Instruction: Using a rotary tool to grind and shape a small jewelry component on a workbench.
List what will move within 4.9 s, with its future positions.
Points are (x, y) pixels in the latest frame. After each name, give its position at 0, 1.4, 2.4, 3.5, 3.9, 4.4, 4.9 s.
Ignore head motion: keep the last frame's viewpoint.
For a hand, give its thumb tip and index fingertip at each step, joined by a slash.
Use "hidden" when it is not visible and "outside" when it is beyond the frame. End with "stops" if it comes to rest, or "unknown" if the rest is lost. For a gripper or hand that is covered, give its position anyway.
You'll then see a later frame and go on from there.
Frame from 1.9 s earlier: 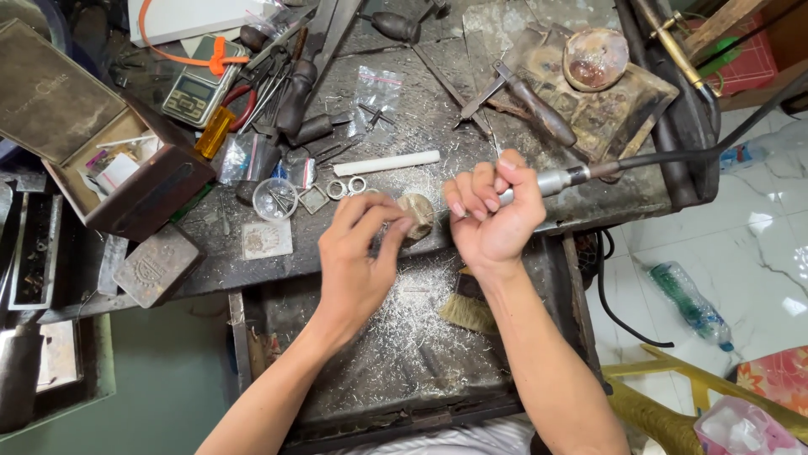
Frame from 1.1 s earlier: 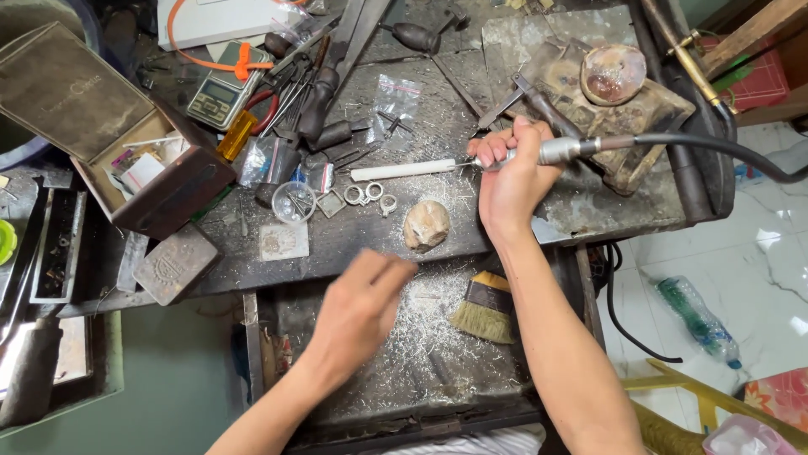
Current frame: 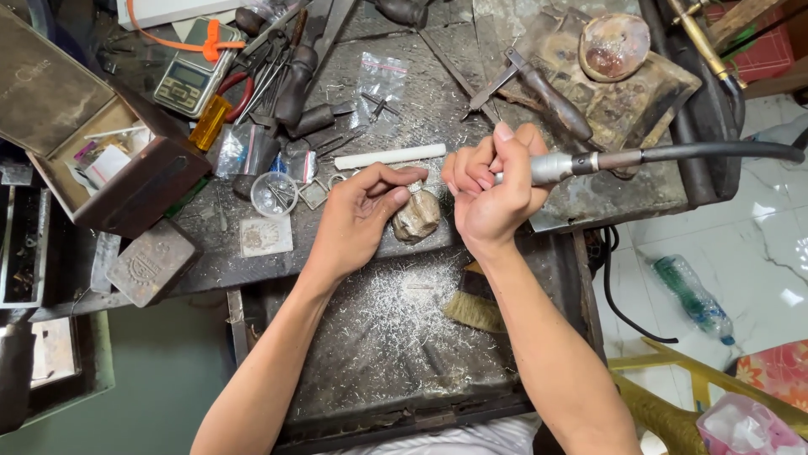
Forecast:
silver rotary tool handpiece with black flex shaft: (545, 168) (536, 173) (525, 170) (521, 165) (520, 166) (532, 167) (578, 190)
left hand: (410, 190)/(418, 179) (408, 190)/(408, 189) (408, 189)/(408, 193) (410, 191)/(410, 195) (409, 192)/(409, 193) (409, 190)/(410, 190) (405, 194)/(408, 182)
right hand: (496, 125)/(502, 167) (487, 133)/(495, 170) (472, 132)/(484, 168) (467, 134)/(478, 168) (467, 134)/(478, 166) (478, 132)/(486, 166) (538, 154)/(540, 184)

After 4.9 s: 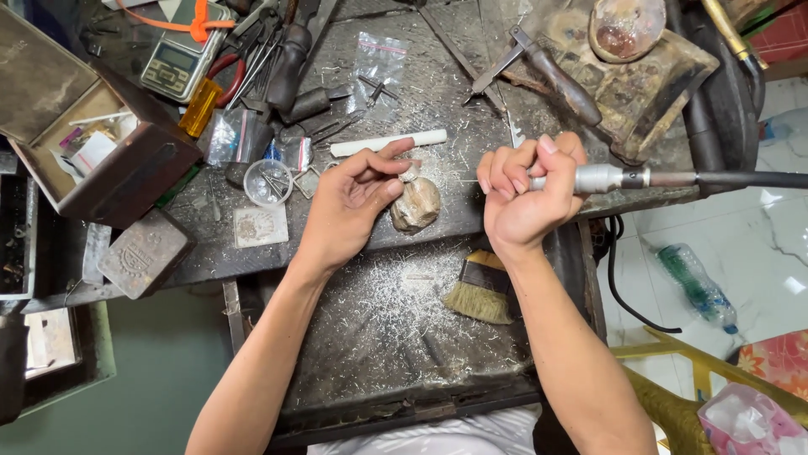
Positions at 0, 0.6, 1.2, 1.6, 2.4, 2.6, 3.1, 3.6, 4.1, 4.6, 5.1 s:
silver rotary tool handpiece with black flex shaft: (585, 179) (574, 172) (564, 165) (546, 132) (563, 139) (552, 147) (536, 154) (526, 161) (523, 156) (521, 152) (518, 147)
left hand: (403, 183)/(406, 170) (409, 189)/(403, 156) (405, 192)/(398, 159) (403, 189)/(408, 169) (404, 185)/(411, 172) (404, 181)/(409, 175) (407, 180)/(409, 179) (405, 182)/(407, 184) (405, 180)/(407, 184) (407, 180)/(392, 189) (406, 181)/(391, 189)
right hand: (543, 141)/(544, 173) (543, 123)/(534, 160) (542, 115)/(523, 153) (528, 80)/(510, 118) (563, 90)/(527, 124) (540, 94)/(509, 143) (497, 104)/(493, 150) (470, 124)/(479, 158) (463, 124)/(479, 159) (462, 132)/(482, 157) (457, 129)/(479, 154)

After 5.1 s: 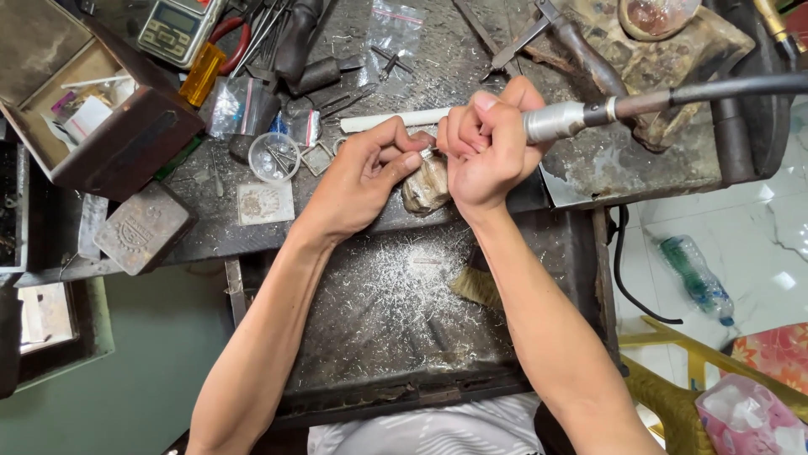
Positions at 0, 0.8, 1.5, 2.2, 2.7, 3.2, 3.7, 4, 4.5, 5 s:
silver rotary tool handpiece with black flex shaft: (544, 123) (594, 135) (584, 109) (579, 106) (559, 131) (547, 127) (539, 119) (539, 115) (541, 114) (600, 174)
left hand: (421, 158)/(405, 166) (423, 161)/(422, 152) (411, 167)/(404, 131) (414, 168)/(412, 132) (416, 162)/(419, 149) (419, 157)/(424, 158) (418, 156)/(421, 161) (418, 156)/(421, 161) (420, 159)/(408, 164) (418, 162)/(421, 152)
right hand: (480, 101)/(501, 130) (538, 95)/(543, 132) (563, 51)/(543, 94) (557, 50)/(538, 92) (531, 71)/(506, 121) (499, 76)/(497, 127) (478, 82)/(490, 128) (477, 81)/(491, 125) (478, 89)/(499, 125) (552, 134)/(550, 172)

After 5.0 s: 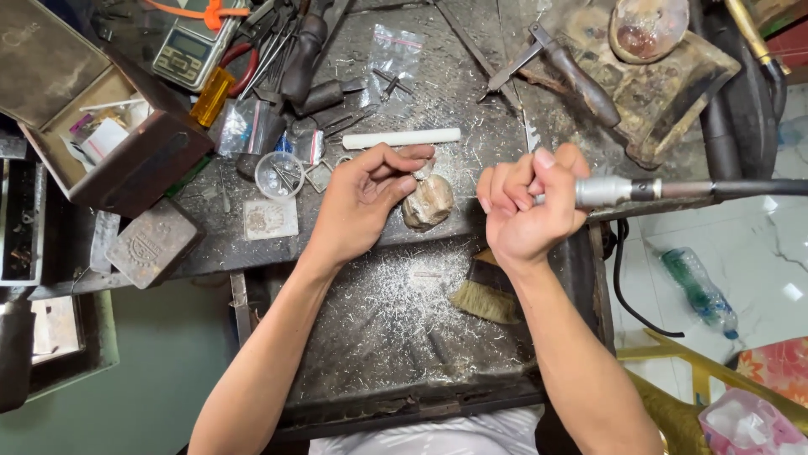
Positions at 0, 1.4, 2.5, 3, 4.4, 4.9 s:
silver rotary tool handpiece with black flex shaft: (590, 192) (584, 154) (576, 138) (556, 146) (537, 146) (537, 138)
left hand: (416, 179)/(419, 170) (418, 189)/(405, 152) (414, 182)/(418, 157) (415, 180)/(420, 170) (416, 178)/(418, 179) (415, 177)/(419, 179)
right hand: (543, 154)/(542, 189) (567, 101)/(542, 141) (570, 84)/(529, 131) (508, 98)/(506, 147) (479, 112)/(492, 153) (476, 110)/(492, 146)

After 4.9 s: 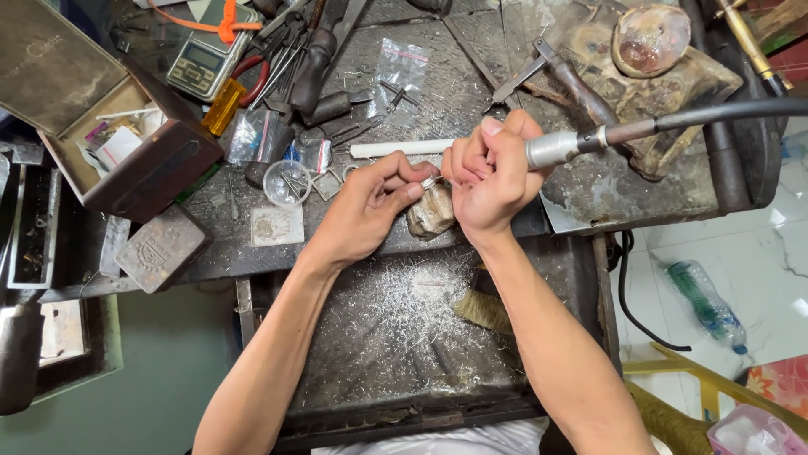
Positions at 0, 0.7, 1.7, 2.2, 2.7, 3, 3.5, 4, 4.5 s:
silver rotary tool handpiece with black flex shaft: (544, 150) (555, 158) (540, 158) (541, 154) (542, 156) (561, 155) (580, 156) (594, 153) (566, 133)
left hand: (423, 187)/(426, 189) (422, 185)/(424, 185) (423, 185)/(422, 189) (424, 186)/(423, 189) (422, 187)/(422, 189) (422, 186)/(424, 184) (420, 194)/(419, 176) (421, 202)/(407, 168) (423, 197)/(410, 167)
right hand: (484, 122)/(499, 158) (496, 125)/(508, 164) (480, 130)/(497, 166) (481, 127)/(498, 163) (481, 128)/(498, 164) (503, 120)/(510, 159) (522, 121)/(528, 158) (534, 116)/(543, 152) (531, 92)/(526, 129)

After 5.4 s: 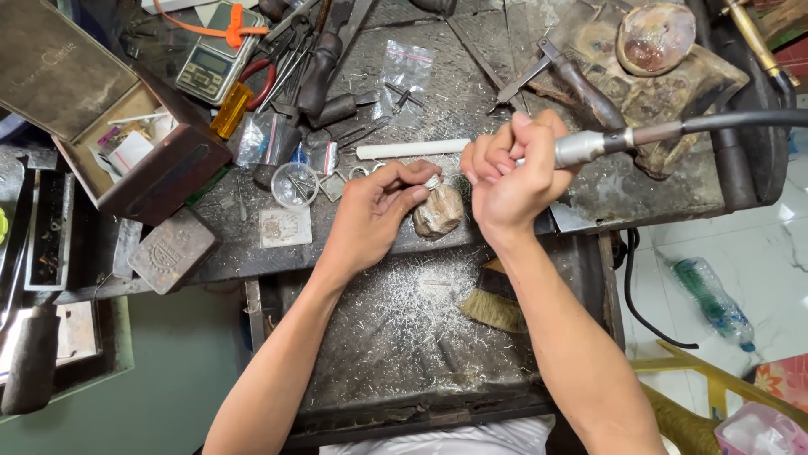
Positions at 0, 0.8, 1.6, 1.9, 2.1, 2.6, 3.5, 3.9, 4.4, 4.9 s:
silver rotary tool handpiece with black flex shaft: (569, 150) (548, 158) (560, 156) (557, 157) (552, 157) (550, 152) (584, 151) (578, 150) (554, 153) (548, 150)
left hand: (427, 191)/(432, 178) (429, 188)/(432, 190) (426, 188)/(429, 191) (429, 189)/(432, 194) (429, 189)/(432, 194) (428, 190)/(432, 190) (426, 199)/(418, 189) (428, 200)/(422, 181) (426, 194)/(426, 193) (429, 193)/(418, 197)
right hand: (521, 116)/(524, 153) (487, 129)/(501, 165) (500, 126)/(510, 162) (499, 126)/(508, 162) (494, 129)/(506, 163) (488, 128)/(503, 162) (525, 124)/(536, 157) (518, 126)/(529, 154) (495, 133)/(513, 162) (487, 135)/(505, 162)

